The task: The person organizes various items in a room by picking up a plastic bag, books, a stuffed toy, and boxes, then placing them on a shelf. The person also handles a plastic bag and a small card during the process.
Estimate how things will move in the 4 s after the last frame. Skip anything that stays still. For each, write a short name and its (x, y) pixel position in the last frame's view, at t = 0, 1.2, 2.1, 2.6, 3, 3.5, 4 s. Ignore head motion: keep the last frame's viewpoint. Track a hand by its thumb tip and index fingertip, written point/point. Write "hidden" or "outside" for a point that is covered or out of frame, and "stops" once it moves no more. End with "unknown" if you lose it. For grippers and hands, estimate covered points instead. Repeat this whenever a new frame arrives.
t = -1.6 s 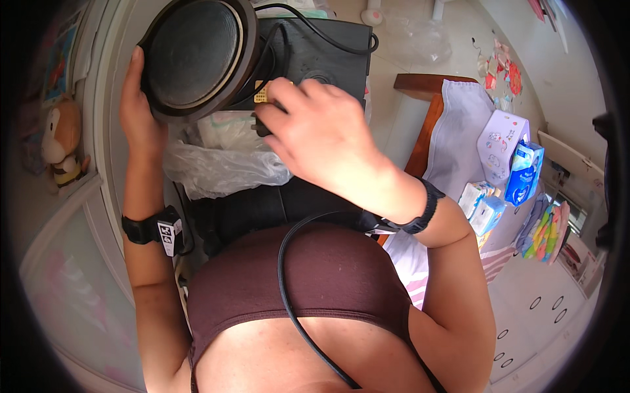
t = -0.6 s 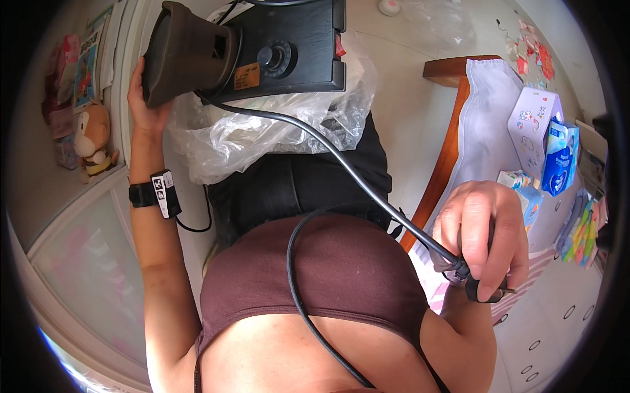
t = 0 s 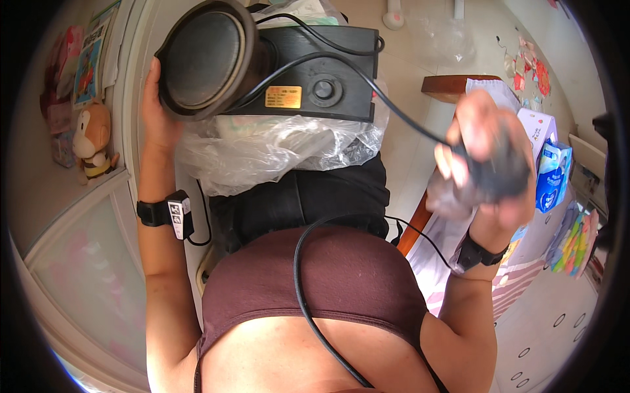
dark electric tea stove with cord: (256, 67) (255, 77) (306, 42) (310, 42) (291, 37) (294, 39) (290, 35)
small brown clay figurine: (453, 195) (365, 85) (402, 49) (402, 49) (395, 46) stops
left hand: (149, 64)/(176, 50) (250, 130)/(223, 58) (249, 133)/(215, 64) (259, 153)/(263, 116) (288, 74)/outside (207, 5)/outside (277, 61)/outside
right hand: (508, 218)/(466, 122) (303, 50)/(320, 45) (367, 5)/(364, 15) (367, 3)/(364, 16) (359, 2)/(358, 13) stops

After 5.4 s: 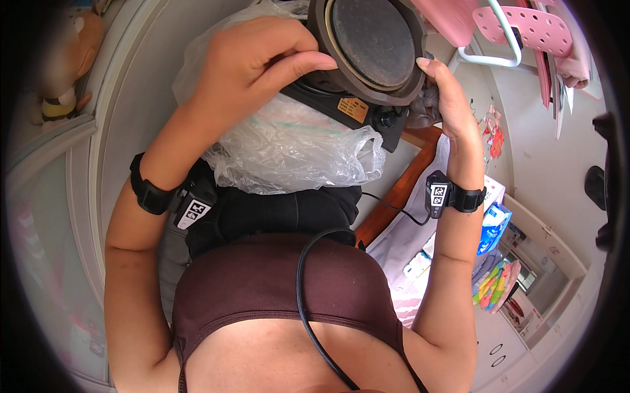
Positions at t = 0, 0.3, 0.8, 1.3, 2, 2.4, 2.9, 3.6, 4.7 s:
dark electric tea stove with cord: (359, 64) (345, 63) (360, 67) (346, 58) (354, 62) (344, 55) (350, 64) (350, 64) hidden
small brown clay figurine: (423, 106) (422, 106) (421, 105) (423, 107) (391, 106) (402, 106) (438, 114) (460, 64) hidden
clear plastic bag with handles: (281, 142) (281, 142) (281, 142) (281, 142) (281, 142) (281, 142) (258, 132) (257, 122) (274, 52)
left hand: (314, 67)/(299, 57) (297, 15)/outside (331, 41)/(347, 14) (299, 14)/(305, 7) (260, 13)/(271, 16) (247, 11)/(258, 15) (229, 49)/(230, 15) outside (433, 144)/(454, 127)
right hand: (421, 57)/(407, 69) (419, 56)/(404, 67) (417, 54)/(403, 66) (439, 55)/(414, 48) (373, 105)/(407, 84) (405, 102)/(432, 75) (435, 52)/(406, 42) (411, 22)/(401, 29) (396, 118)/(387, 108)

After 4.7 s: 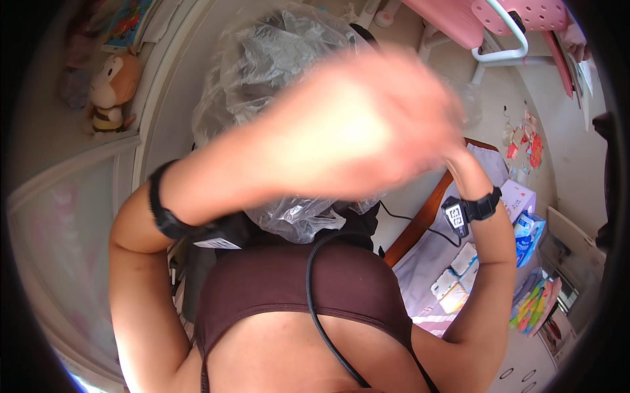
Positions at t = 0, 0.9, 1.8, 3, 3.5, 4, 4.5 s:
dark electric tea stove with cord: hidden (327, 111) (372, 108) (312, 133) (323, 163) (326, 156) (327, 129)
small brown clay figurine: hidden hidden hidden (355, 201) (327, 131) (321, 133) hidden
clear plastic bag with handles: (276, 79) (320, 134) (358, 112) (326, 115) (313, 108) (306, 112) (293, 109)
left hand: (398, 137)/(420, 118) (250, 4)/(309, 30) (313, 204)/(317, 193) (303, 272)/(304, 291) (275, 265)/(247, 272) (276, 270)/(253, 273) (293, 281)/(288, 281)
right hand: (396, 125)/(393, 118) (370, 181)/(361, 160) (379, 154)/(368, 140) (321, 162)/(330, 167) (337, 116)/(342, 98) (311, 135)/(327, 114) (291, 134)/(312, 111)

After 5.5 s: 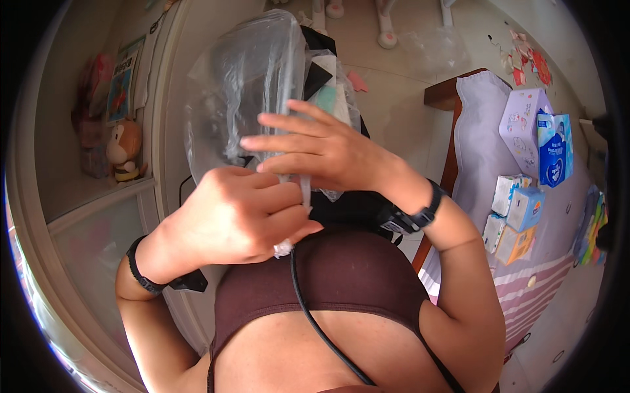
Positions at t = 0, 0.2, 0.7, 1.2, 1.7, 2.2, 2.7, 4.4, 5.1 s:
dark electric tea stove with cord: (251, 88) (260, 82) (244, 87) (244, 87) (244, 87) (244, 87) (244, 87) (244, 87) (249, 71)
clear plastic bag with handles: (251, 93) (263, 92) (263, 124) (256, 99) (259, 94) (259, 106) (257, 96) (268, 100) (276, 90)
left hand: (302, 226)/(276, 220) (291, 209)/(287, 168) (300, 87)/(306, 74) (276, 141)/(285, 147) (275, 150)/(290, 133) (214, 120)/(218, 110) (279, 110)/(291, 92) (209, 89)/(208, 85) (248, 100)/(242, 83)
right hand: (290, 183)/(270, 161) (285, 151)/(275, 142) (320, 115)/(301, 140) (315, 165)/(296, 156) (299, 143)/(284, 136) (330, 133)/(317, 135) (300, 92)/(273, 103) (315, 118)/(319, 110) (298, 130)/(307, 88)

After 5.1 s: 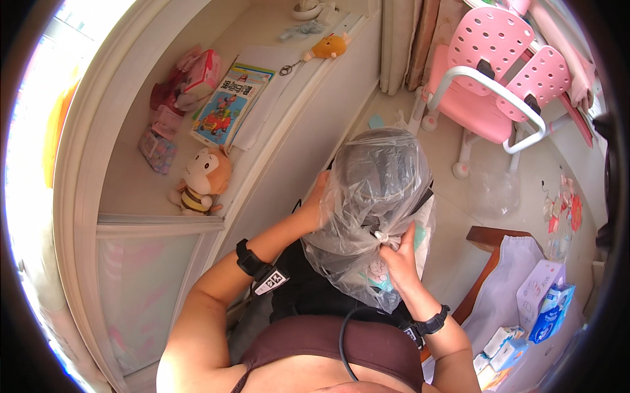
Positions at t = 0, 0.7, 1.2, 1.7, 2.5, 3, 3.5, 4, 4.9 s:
dark electric tea stove with cord: (374, 192) (379, 200) (382, 206) (343, 180) (229, 49) (237, 19) (235, 22) (246, 17) (258, 7)
clear plastic bag with handles: (372, 201) (378, 205) (381, 211) (343, 186) (236, 51) (241, 19) (238, 22) (247, 16) (259, 7)
left hand: (343, 194)/(344, 174) (343, 208)/(351, 190) (333, 212)/(344, 204) (327, 199)/(340, 199) (234, 61)/(233, 56) (237, 44)/(226, 36) (239, 46)/(229, 36) (243, 41)/(233, 30) (277, 26)/(263, 22)
right hand: (378, 248)/(398, 213) (392, 253)/(407, 217) (411, 255)/(408, 227) (396, 237)/(392, 196) (353, 114)/(346, 107) (372, 76)/(357, 79) (369, 75)/(355, 76) (364, 76)/(351, 77) (363, 79)/(349, 81)

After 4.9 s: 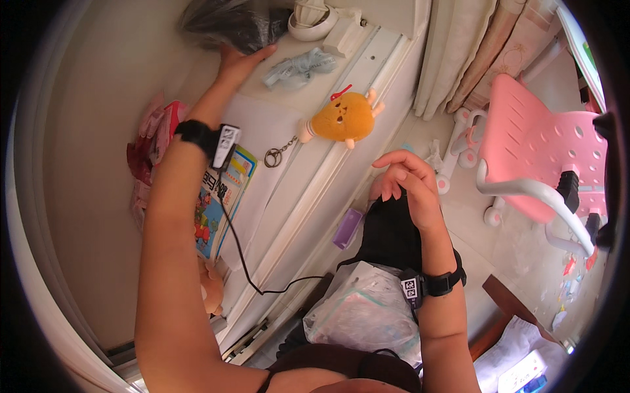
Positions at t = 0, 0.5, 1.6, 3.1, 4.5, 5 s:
orange plush keychain: (344, 117) (344, 117) (344, 117) (344, 117) (376, 360) (373, 369)
blue illustrated book: (212, 211) (212, 211) (212, 211) (212, 211) (214, 180) (250, 167)
left hand: (268, 44)/(251, 34) (272, 31)/(238, 19) (296, 53)/(278, 28) (320, 106)/(331, 62) (210, 197)/(199, 189) (216, 183)/(202, 164)
right hand: (397, 171)/(376, 165) (397, 169)/(377, 162) (388, 168)/(370, 150) (388, 169)/(371, 150) (385, 343)/(383, 324) (383, 355)/(379, 338)

